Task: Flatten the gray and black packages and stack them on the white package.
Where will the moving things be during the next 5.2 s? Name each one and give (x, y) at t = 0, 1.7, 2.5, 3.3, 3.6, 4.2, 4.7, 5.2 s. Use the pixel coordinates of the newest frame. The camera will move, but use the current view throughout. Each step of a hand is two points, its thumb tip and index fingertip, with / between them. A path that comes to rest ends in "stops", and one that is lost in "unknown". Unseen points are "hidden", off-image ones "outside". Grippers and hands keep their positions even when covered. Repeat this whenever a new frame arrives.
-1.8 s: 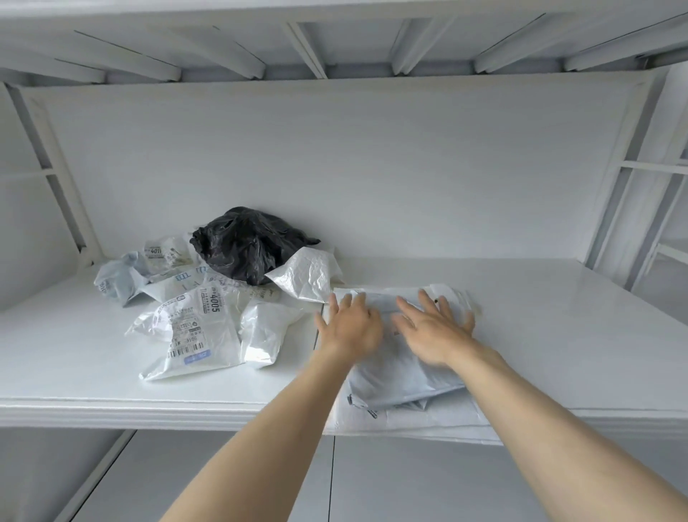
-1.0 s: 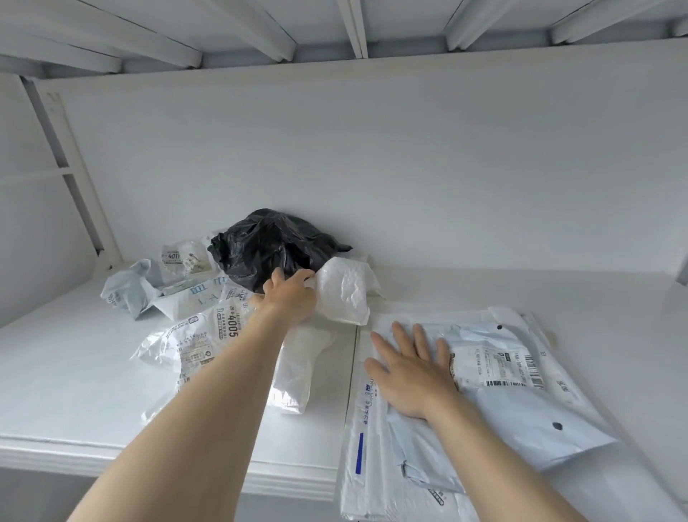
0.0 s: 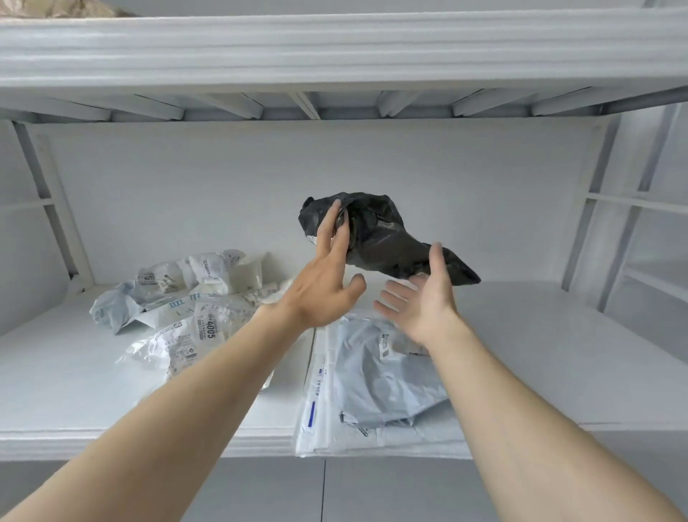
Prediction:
black plastic mailer bag: (376, 239) (482, 274) (420, 320) (437, 281) (459, 260) (412, 266) (411, 294) (411, 349)
left hand: (365, 273)/(354, 214) (452, 358)/(427, 325) (341, 338)/(350, 338) (361, 262)/(327, 251) (458, 237)/(449, 247) (367, 277)/(389, 288) (350, 314)/(351, 294) (354, 343)/(334, 327)
right hand: (430, 242)/(399, 269) (499, 284)/(488, 279) (463, 314)/(454, 317) (528, 264)/(511, 252) (462, 234)/(437, 228) (463, 283)/(450, 291) (474, 286)/(484, 310) (465, 336)/(471, 349)

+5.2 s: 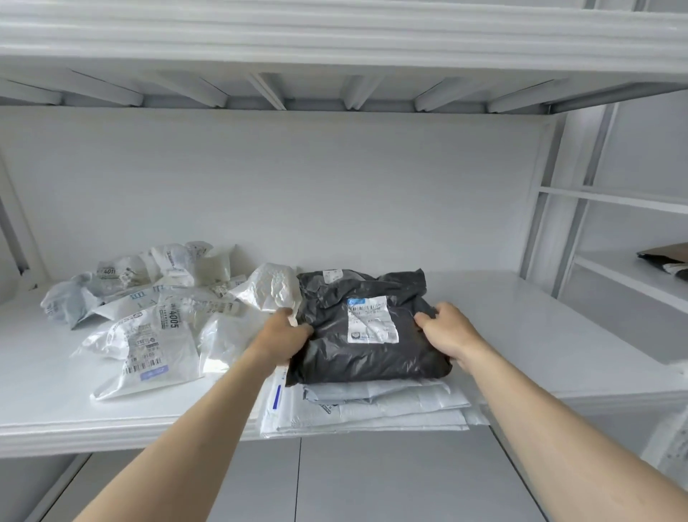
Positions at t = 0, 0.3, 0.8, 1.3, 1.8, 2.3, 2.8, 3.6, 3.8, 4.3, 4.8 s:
black plastic mailer bag: (365, 327) (372, 317) (460, 263) (385, 344) (375, 343) (372, 357) (369, 353) (341, 391) stops
light gray mailer bag: (360, 391) (360, 391) (351, 337) (284, 223) (279, 245) (294, 268) (324, 267) (382, 337) (382, 337) (352, 345) (352, 345)
left hand: (311, 325)/(293, 310) (322, 296)/(330, 303) (315, 310)/(297, 286) (237, 236)/(214, 216) (247, 271)/(220, 262) (264, 286)/(240, 275) (284, 279)/(277, 270) (357, 325)/(340, 317) (354, 314)/(340, 300) (365, 310)/(364, 296) (362, 325)/(362, 309)
right hand: (415, 314)/(421, 327) (406, 295)/(405, 298) (492, 286)/(498, 269) (417, 321)/(415, 314) (347, 295)/(357, 280) (329, 343)/(344, 319) (354, 313)/(351, 294) (411, 336)/(416, 302) (406, 319)/(410, 294) (377, 310)/(379, 292) (377, 324)/(375, 317)

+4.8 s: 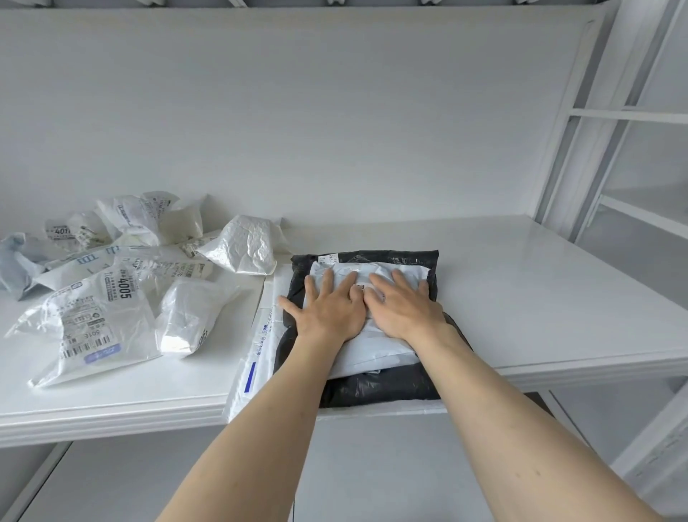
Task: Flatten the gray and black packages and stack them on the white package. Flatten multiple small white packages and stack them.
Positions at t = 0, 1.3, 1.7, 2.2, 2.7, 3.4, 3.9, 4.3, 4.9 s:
small white mailer labeled 4005: (99, 325) (99, 325) (99, 325) (99, 325) (89, 324) (24, 289) (222, 211) (357, 220) (360, 250)
left hand: (353, 286)/(353, 267) (309, 284)/(303, 275) (307, 308)/(305, 287) (265, 289)/(268, 271) (80, 312)/(22, 294) (31, 328)/(8, 275) (243, 242)/(205, 202) (295, 232)/(308, 246) (318, 290)/(306, 277)
right hand: (370, 286)/(369, 275) (331, 279)/(337, 258) (322, 305)/(326, 285) (314, 296)/(321, 275) (177, 307)/(186, 279) (172, 320)/(175, 293) (261, 241)/(255, 257) (398, 232)/(383, 245) (413, 223)/(411, 244)

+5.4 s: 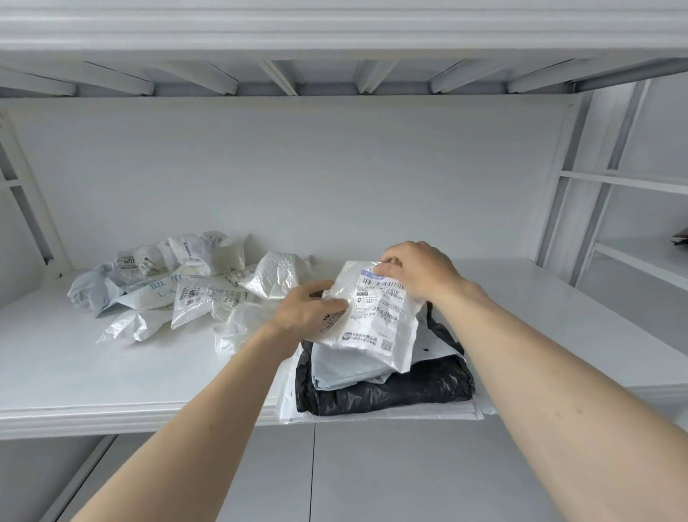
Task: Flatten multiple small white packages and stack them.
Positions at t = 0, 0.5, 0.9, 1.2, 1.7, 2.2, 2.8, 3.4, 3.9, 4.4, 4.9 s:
black plastic mailer bag: (387, 387) (387, 387) (471, 381) (628, 351) (686, 355) (564, 348) stops
light gray mailer bag: (365, 355) (365, 355) (467, 330) (576, 313) (629, 316) (590, 315) stops
large flat white mailers: (382, 413) (382, 413) (447, 406) (527, 378) (586, 376) (546, 351) stops
small white mailer labeled 4005: (371, 312) (312, 309) (391, 310) (475, 304) (505, 310) (404, 326) (428, 362) stops
small white mailer labeled 3002: (242, 326) (242, 326) (242, 326) (242, 326) (242, 326) (242, 326) (242, 326) (242, 326) (242, 326) (290, 291) (354, 321)
left hand: (347, 304)/(336, 288) (281, 321)/(292, 326) (364, 320)/(366, 319) (452, 316)/(454, 310) (477, 317)/(480, 314) (373, 321)/(367, 314) (373, 318)/(375, 316) (368, 330)/(372, 317) (258, 351)/(273, 306) (271, 321)/(276, 320) (325, 344)/(332, 347)
right hand: (374, 264)/(379, 268) (323, 330)/(338, 296) (407, 357)/(417, 290) (482, 331)/(505, 287) (538, 351)/(540, 294) (443, 319)/(435, 302) (362, 340)/(358, 314) (363, 348)/(362, 321) (371, 344)/(357, 330) (308, 309)/(332, 317) (367, 316)/(372, 319)

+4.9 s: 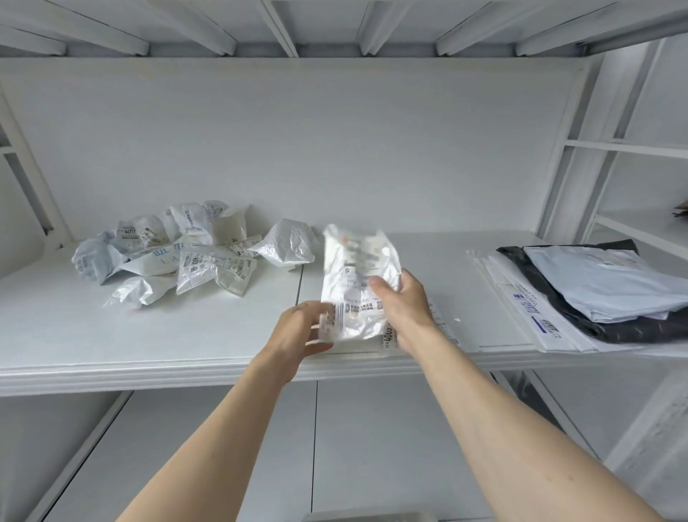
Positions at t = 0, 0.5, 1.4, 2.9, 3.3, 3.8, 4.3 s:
small white mailer labeled 4005: (430, 328) (430, 328) (430, 328) (424, 330) (424, 287) (351, 317) (332, 317)
small white mailer labeled 3002: (358, 285) (357, 322) (343, 314) stops
left hand: (330, 304)/(337, 308) (342, 279)/(332, 311) (328, 290)/(327, 281) (332, 303)/(330, 300) (328, 300)/(330, 291) (310, 306)/(313, 282) (304, 309)/(314, 285)
right hand: (371, 278)/(376, 281) (388, 268)/(392, 297) (339, 293)/(335, 287) (389, 314)/(420, 286) (429, 271)/(448, 255) (354, 305)/(363, 282) (343, 309)/(347, 293)

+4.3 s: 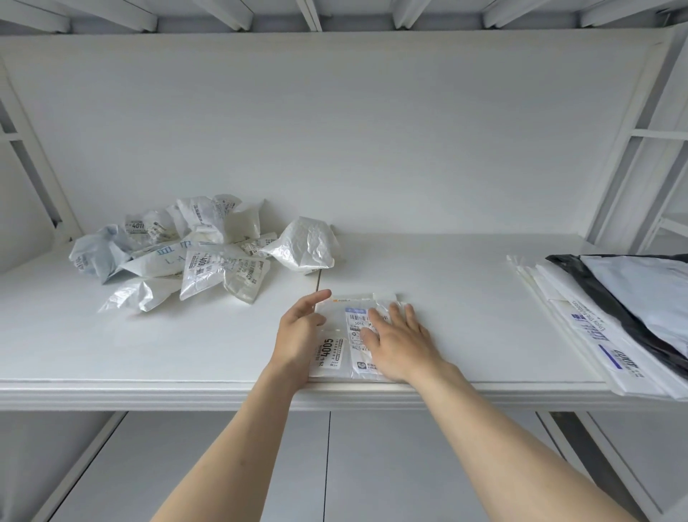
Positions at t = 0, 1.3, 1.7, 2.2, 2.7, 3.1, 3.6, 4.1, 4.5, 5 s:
small white mailer labeled 4005: (355, 339) (424, 322) (425, 318) (445, 325) stops
small white mailer labeled 3002: (360, 332) (424, 319) (423, 318) (456, 327) stops
small white padded mailer: (304, 244) (304, 244) (304, 244) (304, 244) (335, 240) (369, 245) (370, 244) (324, 329) (327, 341) (319, 340)
left hand: (321, 324)/(333, 296) (380, 320)/(402, 304) (401, 325)/(414, 317) (323, 288)/(313, 245) (328, 284)/(326, 267) (335, 292)/(328, 282) (306, 295)/(305, 298) (302, 297)/(289, 307) (316, 297)/(308, 275) (323, 317)/(320, 289)
right hand: (366, 326)/(371, 305) (421, 321)/(416, 308) (425, 321)/(420, 313) (412, 318)/(408, 305) (409, 324)/(398, 310) (445, 247)/(403, 265) (452, 250)/(460, 285) (402, 361)/(358, 356) (354, 340)/(349, 336) (331, 321)/(328, 293)

